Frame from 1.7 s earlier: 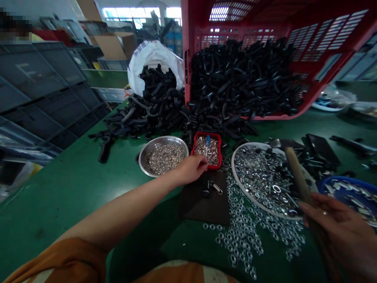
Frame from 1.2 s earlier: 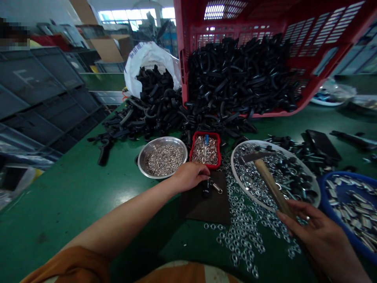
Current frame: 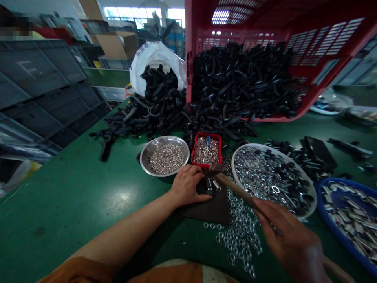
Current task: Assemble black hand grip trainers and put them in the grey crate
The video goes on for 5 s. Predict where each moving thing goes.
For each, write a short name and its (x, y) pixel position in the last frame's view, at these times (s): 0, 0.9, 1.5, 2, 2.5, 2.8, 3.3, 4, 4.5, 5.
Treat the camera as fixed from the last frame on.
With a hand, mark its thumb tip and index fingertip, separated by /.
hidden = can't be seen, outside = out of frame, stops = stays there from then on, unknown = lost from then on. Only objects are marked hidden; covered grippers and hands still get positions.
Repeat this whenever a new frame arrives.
wooden-handled hammer: (250, 201) (288, 189) stops
black grip trainer handle with spring: (208, 186) (225, 175) (223, 180) (206, 178) (216, 182) (216, 182) (217, 182) (216, 186) (215, 195) (209, 192)
curved black grip trainer handle: (106, 148) (106, 148) (107, 144) (189, 161) (204, 168) (202, 171) (205, 176) (209, 182) hidden hidden
left hand: (212, 198)/(206, 177) (234, 197)/(217, 166) (108, 148)/(106, 143) (187, 158)/(193, 171) (207, 168)/(212, 175) (199, 165)/(209, 182) (206, 171)/(212, 177) (211, 180)/(213, 187) (228, 216)/(208, 168) (214, 211)/(213, 169)

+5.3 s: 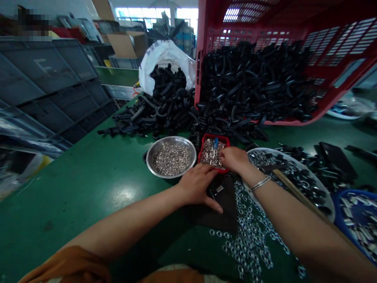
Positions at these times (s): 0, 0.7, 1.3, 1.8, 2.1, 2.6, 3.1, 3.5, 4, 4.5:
wooden-handled hammer: (300, 195) (300, 195) (300, 195) (300, 195) (300, 195) (300, 195) (300, 195) (300, 195) (300, 195) (310, 203)
left hand: (221, 201)/(217, 169) (211, 158)/(207, 157) (209, 171)/(207, 171) (208, 181)/(207, 180) (212, 182)/(209, 180) (212, 182)/(208, 180) (211, 181)/(208, 180) (212, 188)/(207, 187) (214, 197)/(208, 186) (213, 210)/(211, 182)
right hand: (221, 157)/(220, 158) (231, 185)/(226, 184) (227, 182)/(221, 184) (227, 185)/(220, 179) (227, 187)/(221, 179) (228, 187)/(221, 180) (229, 188)/(221, 180) (230, 192)/(222, 182) (263, 201)/(259, 184) (323, 226)/(321, 224)

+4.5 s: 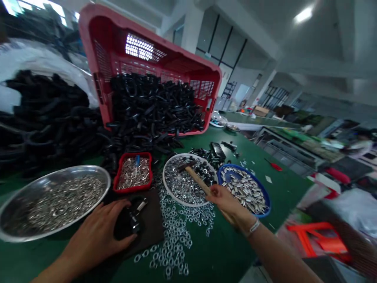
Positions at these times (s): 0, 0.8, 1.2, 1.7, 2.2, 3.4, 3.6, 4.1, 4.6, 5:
wooden-handled hammer: (201, 183) (166, 215) (161, 216) (204, 183) (199, 185) stops
black grip trainer handle with spring: (134, 219) (130, 220) (130, 221) (129, 221) (122, 216) (125, 208) stops
blue-handled screwdriver: (137, 164) (137, 164) (137, 164) (137, 164) (137, 164) (153, 176) (153, 190) (152, 191) stops
left hand: (131, 233)/(129, 204) (130, 238)/(124, 198) (129, 239)/(123, 199) (113, 230)/(126, 210) (118, 211)/(121, 218) (118, 207)/(119, 195) stops
right hand: (208, 194)/(207, 193) (187, 231)/(176, 214) (182, 231)/(170, 213) (208, 193)/(209, 186) (143, 201)/(140, 199) (133, 184)/(140, 181) (137, 197)/(144, 193) (134, 197)/(141, 194) (136, 195)/(145, 192) (136, 199)/(143, 196)

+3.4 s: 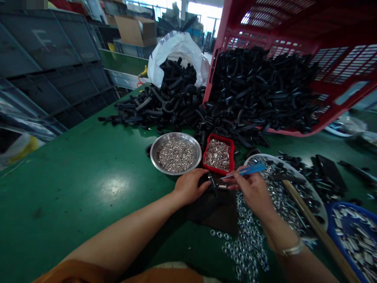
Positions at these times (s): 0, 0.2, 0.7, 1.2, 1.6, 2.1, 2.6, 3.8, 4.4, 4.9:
blue-handled screwdriver: (247, 171) (244, 186) (243, 185) (244, 186) (244, 188) (243, 187) (234, 151) (223, 147) stops
left hand: (210, 182)/(210, 171) (210, 182)/(209, 170) (210, 181)/(209, 171) (209, 181)/(208, 170) (209, 181)/(208, 170) (210, 181)/(208, 169) (210, 181)/(210, 168) (179, 156)/(178, 156) (211, 181)/(211, 181) (211, 181)/(210, 180)
right hand: (233, 171)/(235, 170) (233, 185)/(236, 183) (228, 183)/(232, 183) (232, 183)/(236, 183) (231, 186)/(235, 186) (230, 188)/(233, 186) (228, 155)/(229, 153) (190, 156)/(190, 156) (234, 183)/(231, 181) (232, 183)/(230, 181)

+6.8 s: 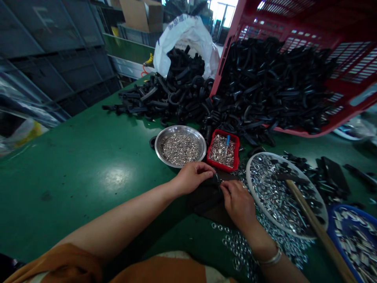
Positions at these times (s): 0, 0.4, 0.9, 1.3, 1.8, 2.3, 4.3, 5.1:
wooden-handled hammer: (310, 215) (310, 215) (310, 215) (310, 215) (310, 215) (308, 214) hidden (329, 201)
black grip trainer handle with spring: (215, 179) (215, 178) (217, 180) (221, 186) (222, 186) (222, 181) (214, 181) (134, 170)
curved black grip trainer handle: (211, 202) hidden hidden hidden hidden hidden hidden (138, 185)
left hand: (213, 174)/(215, 174) (211, 177)/(212, 176) (214, 180)/(216, 181) (222, 182)/(223, 183) (222, 185)/(222, 185) (223, 200)/(228, 190) (209, 202)/(214, 177) (139, 190)/(132, 172)
right hand: (222, 186)/(220, 186) (225, 190)/(218, 186) (226, 201)/(221, 187) (230, 204)/(224, 193) (232, 207)/(225, 195) (322, 239)/(322, 242) unknown

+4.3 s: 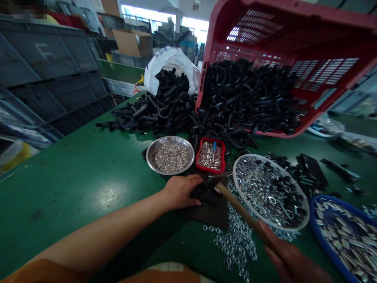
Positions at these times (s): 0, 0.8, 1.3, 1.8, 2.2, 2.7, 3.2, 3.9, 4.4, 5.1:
black grip trainer handle with spring: (206, 184) (129, 180) (125, 180) stops
black plastic grip handle: hidden hidden (230, 139) (254, 144) (239, 183) (249, 207) (253, 210) (248, 206) (250, 211) (238, 202)
silver coil spring: hidden hidden hidden hidden hidden hidden hidden hidden (366, 224) (271, 207)
left hand: (200, 203)/(204, 179) (133, 196)/(126, 181) (194, 169)/(194, 168) (225, 176)/(229, 156) (241, 190)/(241, 187) (244, 208)/(247, 205) (251, 211)/(249, 211) (248, 210)/(247, 204) (247, 214)/(247, 212) (255, 204)/(250, 203)

